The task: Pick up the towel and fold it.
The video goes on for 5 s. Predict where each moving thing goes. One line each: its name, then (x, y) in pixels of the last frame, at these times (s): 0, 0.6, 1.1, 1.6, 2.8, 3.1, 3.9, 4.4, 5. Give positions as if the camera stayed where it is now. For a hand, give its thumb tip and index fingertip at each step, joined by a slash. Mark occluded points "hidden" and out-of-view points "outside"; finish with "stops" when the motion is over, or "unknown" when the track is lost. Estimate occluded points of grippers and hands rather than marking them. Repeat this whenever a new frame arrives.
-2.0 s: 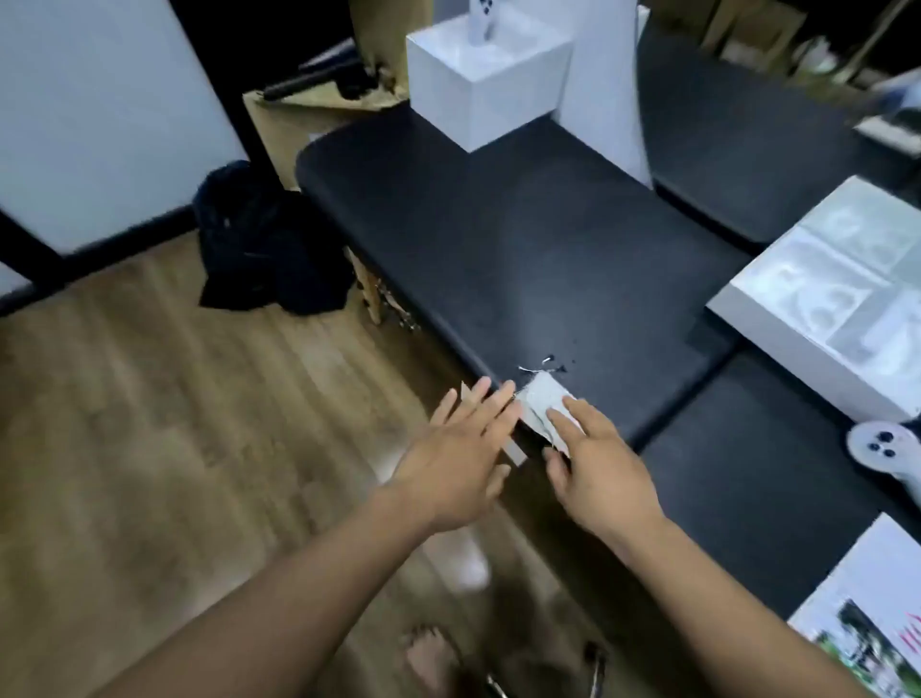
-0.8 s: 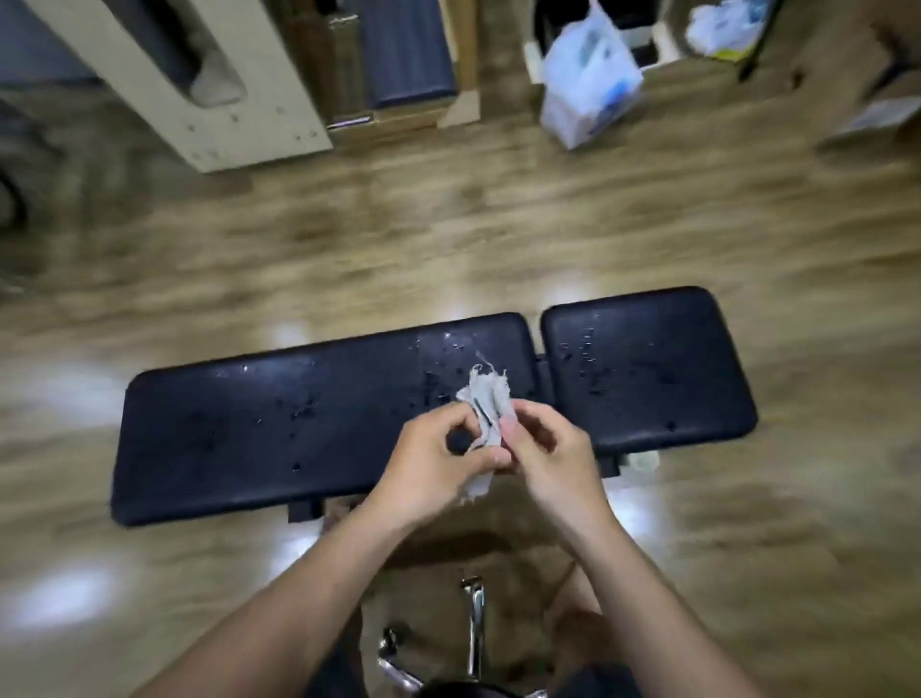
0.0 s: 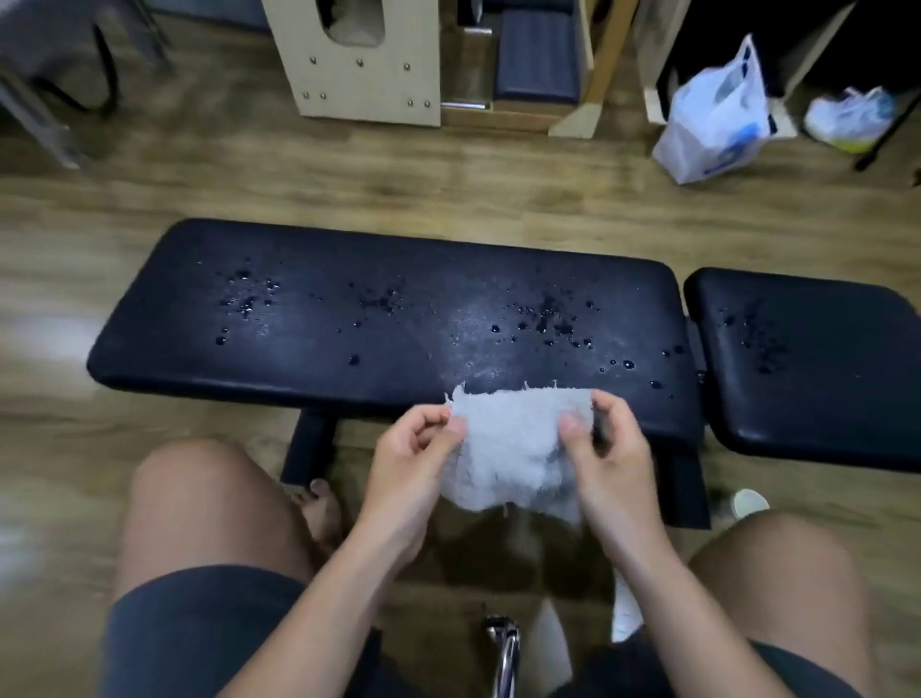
small white towel: (514, 448) (416, 636) (345, 646) (362, 602) (391, 572) (351, 537) (351, 618) (305, 542) (300, 399)
left hand: (466, 419)/(464, 423) (443, 648)/(428, 586) (323, 613)/(348, 603) (294, 635)/(294, 595) (352, 542)/(355, 533) (281, 483)/(289, 513) (298, 634)/(297, 564) (270, 559)/(271, 562) (276, 396)/(279, 394)
right hand: (563, 422)/(566, 406) (409, 602)/(417, 619) (323, 653)/(338, 658) (409, 514)/(406, 563) (437, 549)/(423, 541) (391, 496)/(407, 504) (387, 537)/(381, 504) (333, 548)/(336, 534) (310, 376)/(317, 353)

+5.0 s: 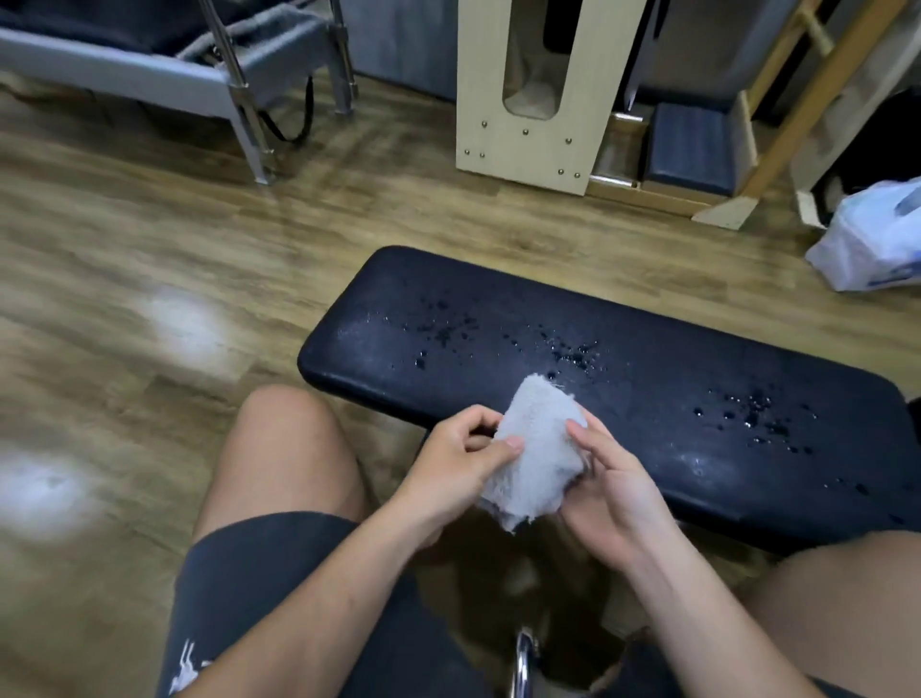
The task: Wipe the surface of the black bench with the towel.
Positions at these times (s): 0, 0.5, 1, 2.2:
small white towel: (535, 449) (519, 432) (611, 411) (407, 398)
left hand: (517, 441)/(513, 438) (517, 476)/(532, 452) (429, 458)/(447, 391) (380, 400)/(381, 387)
right hand: (559, 429)/(549, 404) (509, 435)/(511, 414) (606, 432)/(611, 415) (416, 400)/(402, 393)

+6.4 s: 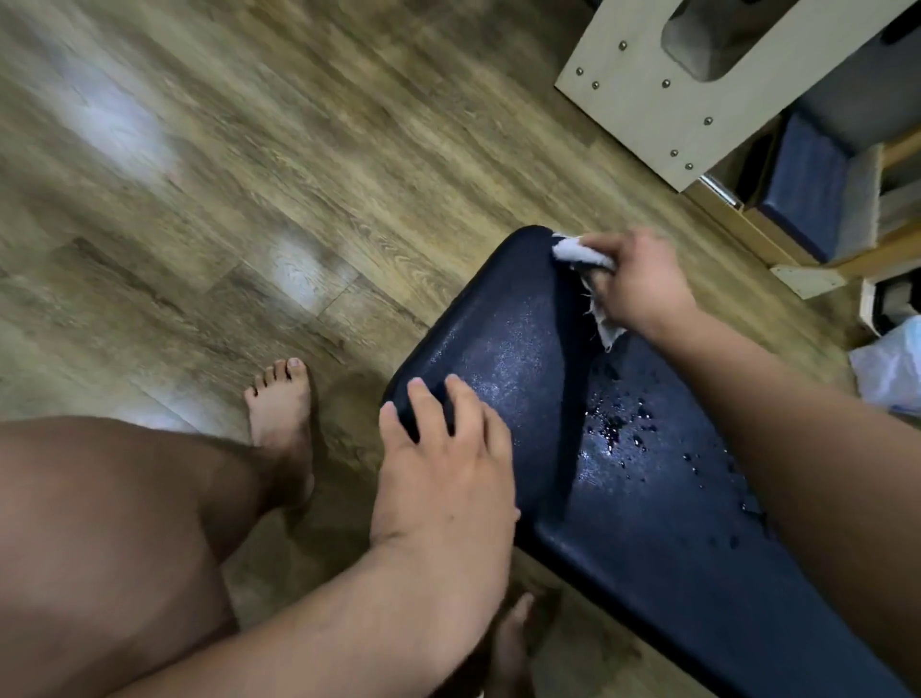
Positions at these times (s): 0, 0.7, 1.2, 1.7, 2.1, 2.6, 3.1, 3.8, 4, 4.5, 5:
small white towel: (587, 273) (590, 283) (591, 313) (539, 470) (588, 361) (631, 309) (608, 398) (652, 334) (643, 353) (674, 327) (652, 408)
left hand: (524, 464)/(489, 360) (461, 487)/(514, 352) (454, 485)/(516, 350) (458, 480)/(522, 347) (563, 408)/(536, 324) (546, 402)/(542, 370) (540, 402)/(539, 367) stops
right hand: (589, 268)/(565, 247) (589, 287)/(572, 266) (600, 313)/(581, 286) (560, 453)/(544, 425) (587, 402)/(579, 376) (647, 322)/(641, 301) (639, 402)/(629, 370) (664, 365)/(656, 320) (666, 385)/(660, 360) (684, 359)/(677, 323) (660, 457)/(662, 407)

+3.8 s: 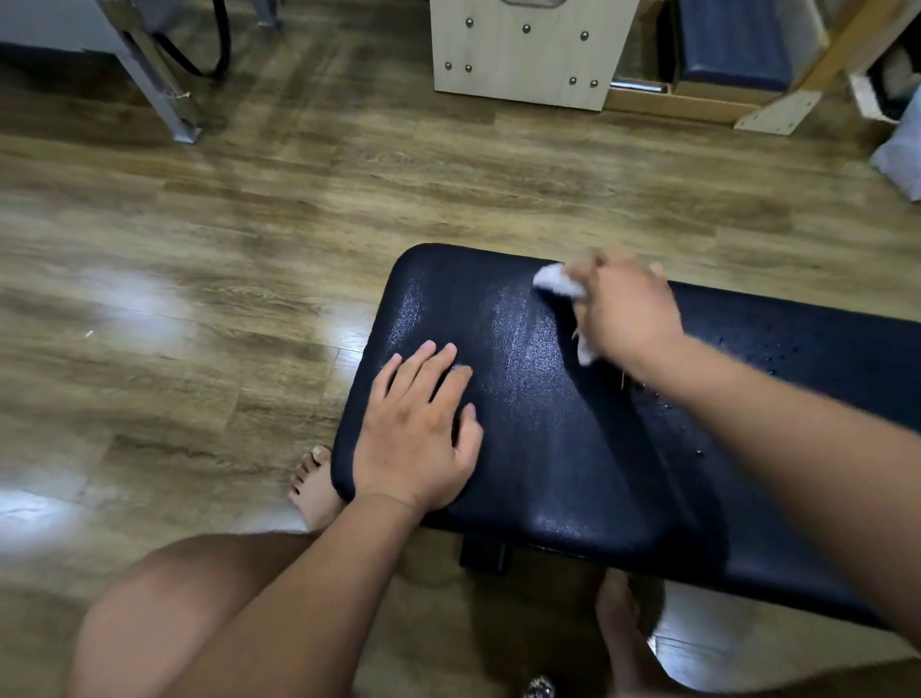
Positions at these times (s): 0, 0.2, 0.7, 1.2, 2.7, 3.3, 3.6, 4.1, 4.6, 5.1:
small white towel: (563, 286) (557, 310) (579, 269) (591, 355) (528, 261) (594, 271) (598, 540) (640, 449) (672, 299) (681, 324)
left hand: (464, 405)/(458, 373) (463, 405)/(457, 373) (465, 404)/(459, 372) (464, 404)/(458, 372) (466, 405)/(460, 374) (453, 399)/(449, 366) (466, 407)/(468, 377) (590, 462)/(578, 423) (583, 470)/(578, 432) (582, 468)/(575, 430)
right hand: (587, 309)/(561, 271) (588, 329)/(578, 307) (601, 294)/(582, 263) (620, 396)/(600, 349) (537, 289)/(527, 279) (608, 303)/(599, 287) (636, 590)/(597, 538) (673, 514)/(639, 471) (705, 320)/(683, 300) (713, 333)/(687, 313)

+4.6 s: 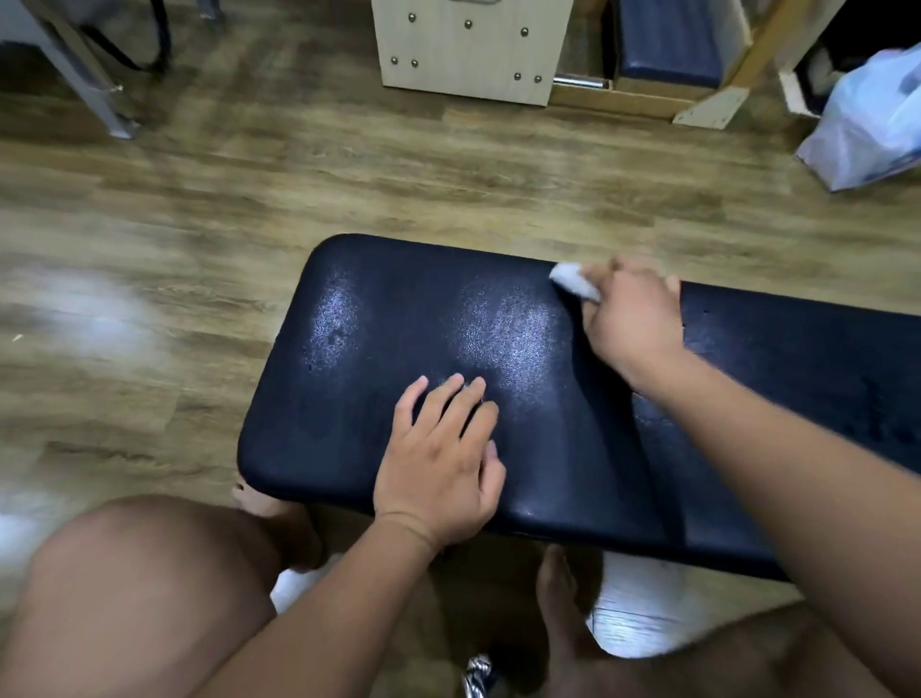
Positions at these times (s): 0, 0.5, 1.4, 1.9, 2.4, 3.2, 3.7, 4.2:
small white towel: (576, 282) (584, 305) (670, 434) (729, 523) (573, 482) (768, 479) (550, 484) (656, 285)
left hand: (485, 445)/(484, 409) (485, 443)/(481, 409) (191, 471)/(207, 422) (376, 472)/(384, 428) (460, 427)/(474, 385) (508, 449)/(510, 396) stops
right hand: (603, 300)/(587, 282) (610, 313)/(590, 295) (237, 428)/(256, 420) (713, 548)/(718, 519) (571, 523)/(561, 484) (781, 512)/(769, 474) (579, 539)/(570, 496) (676, 309)/(678, 282)

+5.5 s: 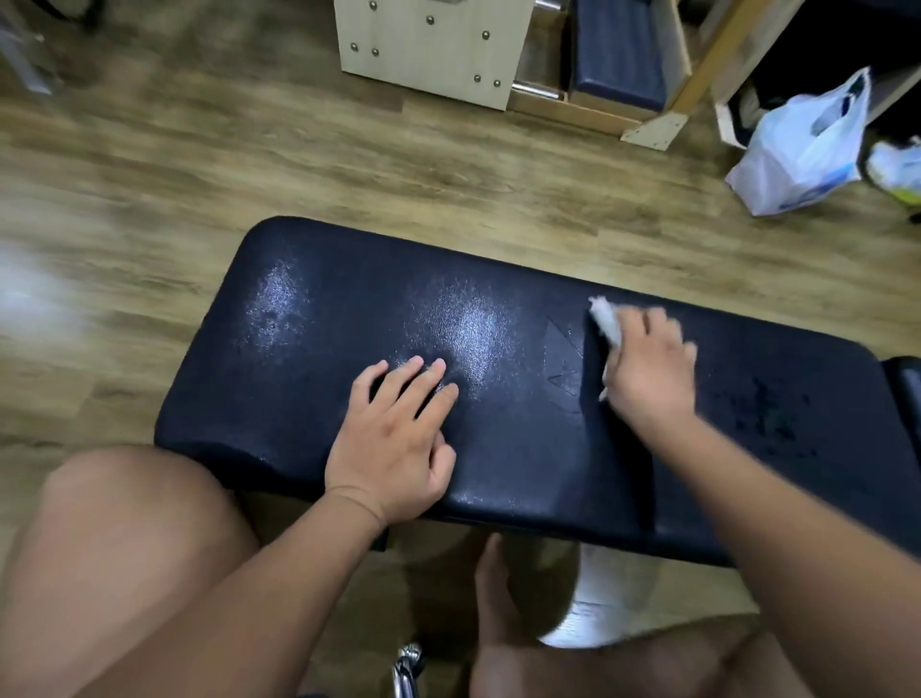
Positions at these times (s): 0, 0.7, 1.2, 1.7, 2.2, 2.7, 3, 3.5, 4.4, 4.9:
small white towel: (606, 324) (519, 401) (469, 269) (394, 408) (326, 395) (300, 305) (281, 391) (156, 448) (217, 255) (246, 229)
left hand: (432, 438)/(439, 394) (438, 438)/(442, 400) (301, 478)/(305, 413) (289, 488)/(288, 410) (296, 481)/(288, 399) (297, 461)/(256, 385) (248, 468)/(238, 401) (305, 473)/(299, 409) (203, 444)/(202, 435) (171, 459)/(168, 448)
right hand: (615, 369)/(611, 337) (530, 434)/(519, 405) (501, 285)/(472, 268) (414, 418)/(388, 402) (341, 428)/(332, 407) (306, 313)/(312, 307) (283, 375)/(277, 363) (167, 454)/(152, 446) (204, 249)/(225, 254) (222, 220)/(246, 217)

